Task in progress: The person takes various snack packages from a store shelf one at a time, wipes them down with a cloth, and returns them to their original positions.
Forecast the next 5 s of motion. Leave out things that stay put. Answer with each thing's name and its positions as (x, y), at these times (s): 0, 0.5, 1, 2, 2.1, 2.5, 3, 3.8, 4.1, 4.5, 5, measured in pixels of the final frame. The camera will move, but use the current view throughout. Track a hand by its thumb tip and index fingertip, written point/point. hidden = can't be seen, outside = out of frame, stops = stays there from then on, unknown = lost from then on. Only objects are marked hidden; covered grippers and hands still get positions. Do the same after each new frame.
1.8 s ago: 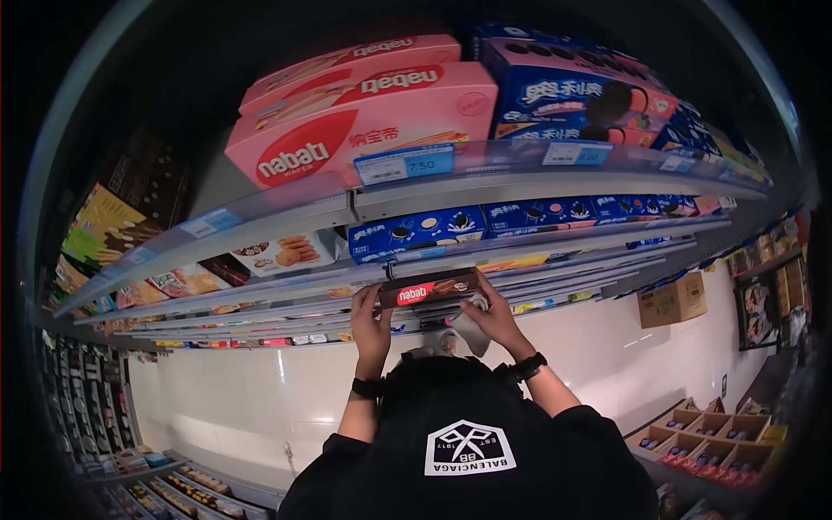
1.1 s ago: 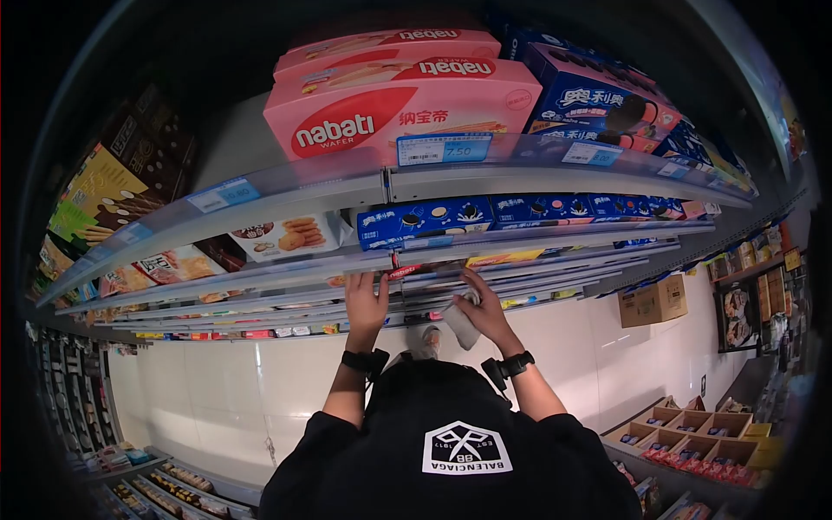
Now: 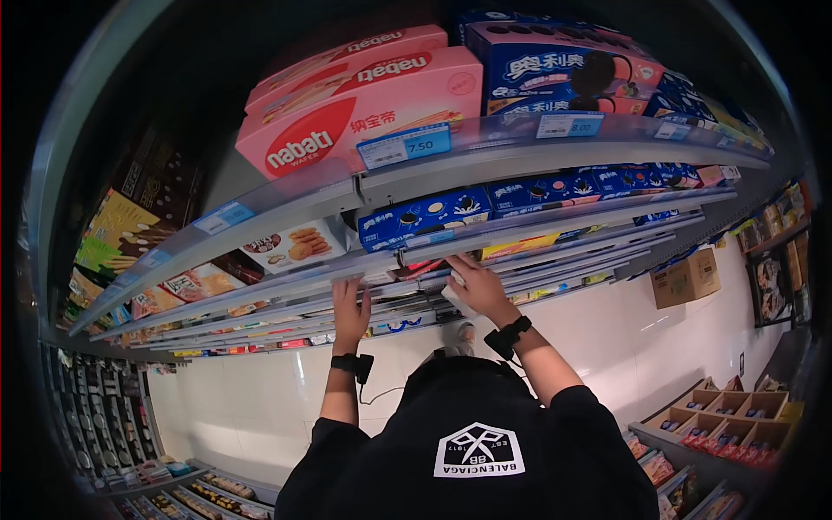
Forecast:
light gray cloth: (459, 296) (538, 343) (559, 354) (555, 319) (556, 317) (577, 299) (615, 284) (629, 261) (622, 326) (572, 433) (617, 448)
yellow Nabati wafer box: (520, 244) (520, 244) (520, 244) hidden hidden hidden (530, 248) (582, 286) (570, 346) (551, 410) (583, 456)
left hand: (368, 293)/(363, 276) (424, 284)/(420, 268) (437, 246)/(432, 239) (462, 265)/(455, 248) (467, 259)/(458, 244) (501, 257)/(491, 240) (521, 252)/(515, 233) (588, 307)/(569, 295) (579, 360)/(561, 349) (547, 432)/(541, 420) (576, 469)/(571, 452)
right hand: (452, 278)/(448, 257) (548, 321)/(551, 313) (572, 337)/(576, 329) (569, 300)/(574, 294) (564, 301)/(572, 293) (574, 300)/(589, 285) (614, 284)/(613, 274) (628, 267)/(627, 249) (622, 334)/(626, 308) (580, 440)/(571, 438) (615, 456)/(624, 452)

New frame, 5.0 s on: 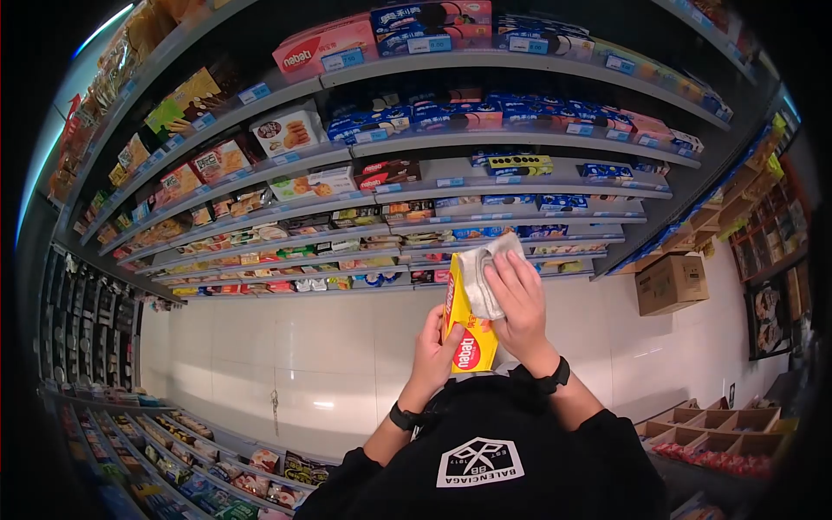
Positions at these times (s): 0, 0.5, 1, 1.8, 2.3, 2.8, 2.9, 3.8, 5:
light gray cloth: (487, 276) (521, 344) (561, 295) (567, 348) (550, 362) (560, 339) (567, 331) (512, 383) (498, 284)
yellow Nabati wafer box: (471, 316) (452, 298) (519, 343) (518, 338) (491, 330) (528, 351) (536, 356) (482, 347) (467, 319)
left hand: (459, 324)/(456, 307) (441, 320)/(449, 313) (529, 371)/(511, 349) (513, 362)/(506, 341) (519, 349)/(498, 324) (538, 366)/(516, 333) (557, 366)/(531, 333) (486, 362)/(486, 338) (480, 334)/(461, 315)
right hand: (496, 303)/(488, 269) (544, 354)/(523, 339) (560, 325)/(554, 292) (562, 360)/(545, 343) (557, 377)/(553, 351) (555, 366)/(549, 336) (563, 355)/(560, 321) (534, 389)/(510, 379) (500, 305)/(493, 284)

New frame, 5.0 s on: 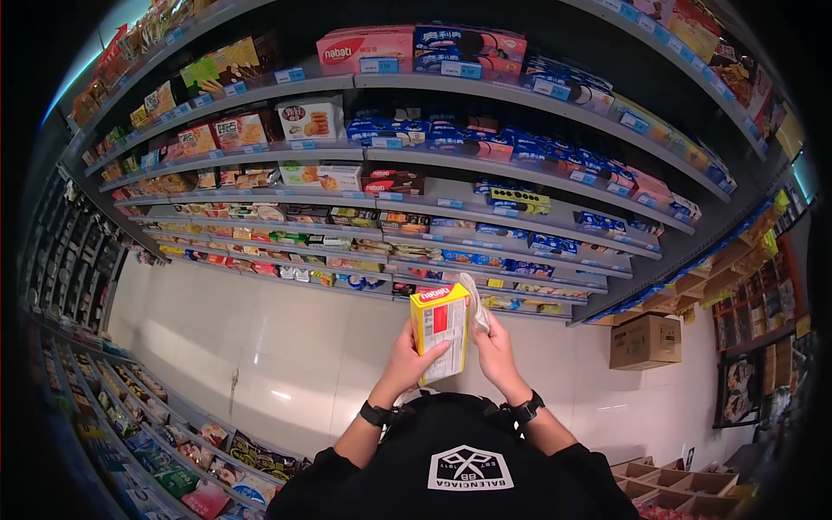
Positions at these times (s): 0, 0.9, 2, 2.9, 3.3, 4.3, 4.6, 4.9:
light gray cloth: (474, 304) (450, 275) (497, 217) (522, 210) (521, 217) (494, 263) (478, 275) (515, 316)
yellow Nabati wafer box: (439, 333) (401, 286) (468, 200) hidden hidden (456, 190) stops
lime green and blue Oreo box: (519, 200) (519, 200) hidden hidden hidden (470, 248) (431, 261) (439, 304)
left hand: (449, 347)/(434, 326) (401, 301)/(419, 277) (453, 197)/(445, 183) (446, 189)/(441, 180) (446, 198)/(443, 183) (467, 248)/(454, 220) (398, 266)/(401, 264) (406, 321)/(412, 314)
right hand: (473, 324)/(470, 303) (437, 278)/(435, 275) (492, 202)/(495, 196) (520, 200)/(526, 190) (518, 202)/(526, 191) (496, 254)/(499, 227) (481, 278)/(501, 256) (502, 325)/(513, 313)

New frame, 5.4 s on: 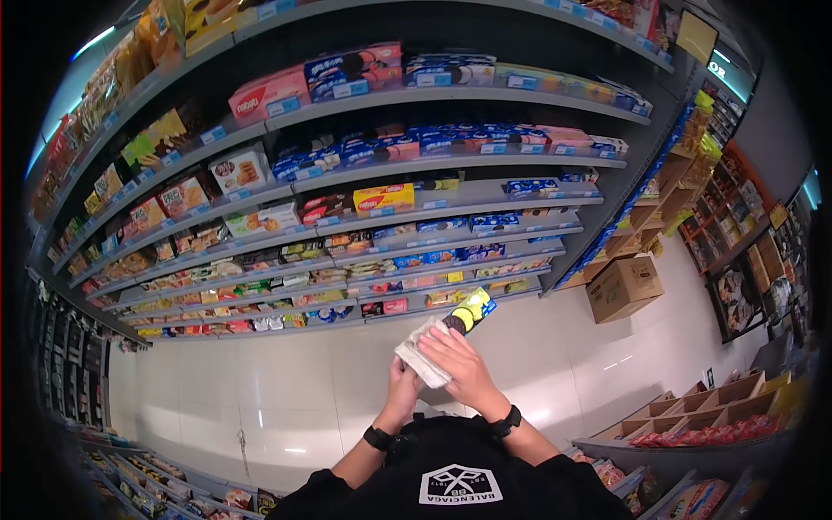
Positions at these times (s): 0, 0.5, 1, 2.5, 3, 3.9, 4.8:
light gray cloth: (424, 355) (537, 372) (556, 378) (524, 425) (567, 376) (578, 368) (560, 375)
lime green and blue Oreo box: (455, 325) (511, 385) (529, 386) (520, 418) (547, 425) (536, 406) (539, 410)
left hand: (415, 357)/(415, 343) (491, 398)/(481, 385) (504, 405)/(495, 393) (524, 433)/(506, 415) (543, 446)/(530, 421) (538, 433)/(511, 414) (549, 439)/(531, 419)
right hand: (438, 369)/(423, 345) (540, 389)/(541, 360) (555, 392)/(555, 370) (525, 434)/(519, 417) (577, 377)/(564, 371) (576, 377)/(572, 367) (560, 380)/(554, 375)

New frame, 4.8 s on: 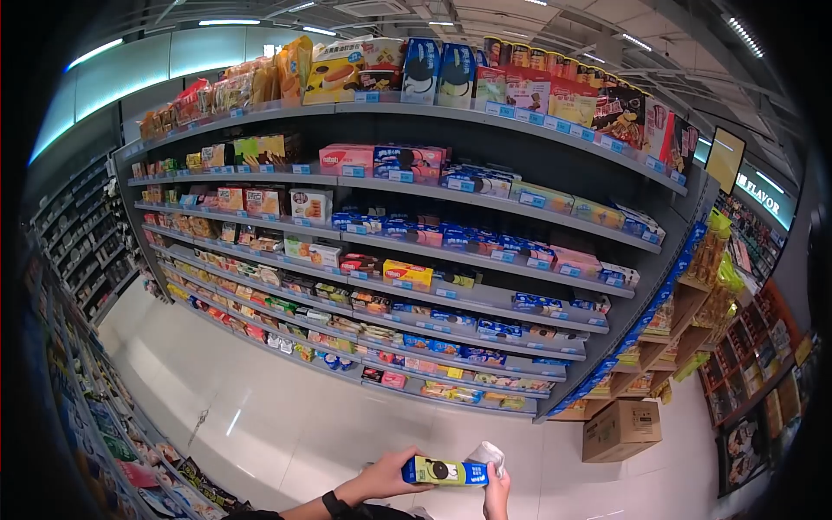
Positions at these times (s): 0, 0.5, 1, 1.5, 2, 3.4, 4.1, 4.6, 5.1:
light gray cloth: (487, 459) (494, 444) (406, 404) (357, 376) (409, 371) (466, 327) (496, 338) (514, 326) (534, 320)
lime green and blue Oreo box: (446, 472) (438, 447) (418, 416) (389, 372) (386, 352) (448, 340) (446, 357) (463, 348) (490, 332)
left hand: (433, 487)/(425, 463) (416, 440)/(417, 431) (406, 425)/(404, 411) (365, 370)/(372, 367) (359, 348)/(370, 354) (419, 337)/(437, 355) (415, 346)/(430, 367) (438, 334)/(452, 357) (481, 333)/(488, 339)
right hand: (486, 462)/(483, 457) (490, 442)/(491, 436) (411, 418)/(411, 396) (362, 387)/(359, 368) (414, 381)/(415, 360) (472, 339)/(479, 317) (492, 344)/(504, 329) (504, 332)/(510, 330) (528, 322)/(539, 315)

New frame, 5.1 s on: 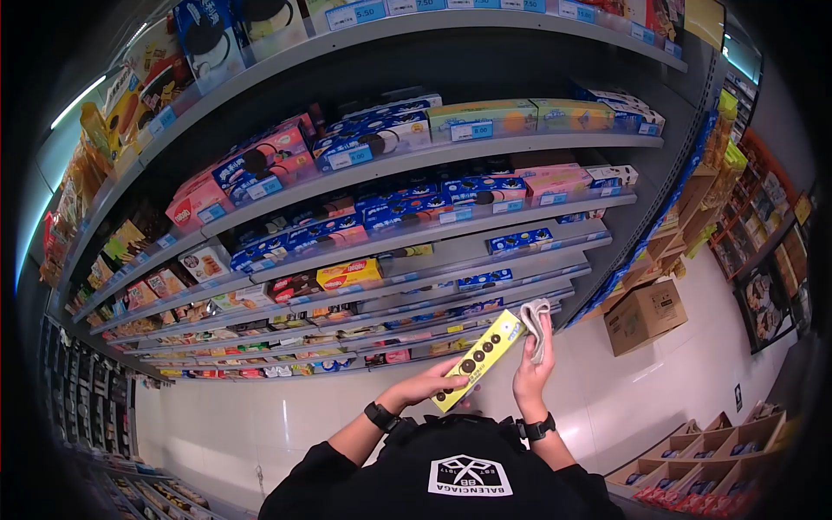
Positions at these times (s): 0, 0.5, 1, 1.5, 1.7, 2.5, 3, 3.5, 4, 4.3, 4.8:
light gray cloth: (534, 328) (466, 361) (485, 332) (458, 273) (451, 275) (495, 261) (544, 263) (553, 254) (560, 236) (560, 241) (530, 307)
lime green and blue Oreo box: (478, 361) (438, 311) (448, 325) (437, 255) hidden hidden hidden hidden hidden (423, 259) (423, 259)
blue and yellow Oreo box: (519, 240) (519, 240) (519, 240) hidden hidden hidden (521, 246) (524, 241) (520, 249) (525, 262) (512, 290)
left hand: (468, 378)/(479, 365) (434, 324)/(453, 325) (436, 337)/(438, 329) (417, 270)/(412, 255) (413, 260)/(411, 252) (431, 260)/(425, 250) (506, 255)/(495, 243) (512, 253)/(500, 245) (501, 250)/(496, 258) (508, 260)/(500, 265) (481, 306)/(480, 309)
right hand: (528, 336)/(539, 314) (470, 368)/(463, 350) (477, 323)/(476, 290) (456, 262)/(464, 241) (448, 265)/(454, 257) (494, 251)/(492, 244) (543, 249)/(548, 238) (551, 240)/(549, 230) (560, 238)/(565, 227) (562, 245)/(564, 232) (540, 313)/(532, 293)

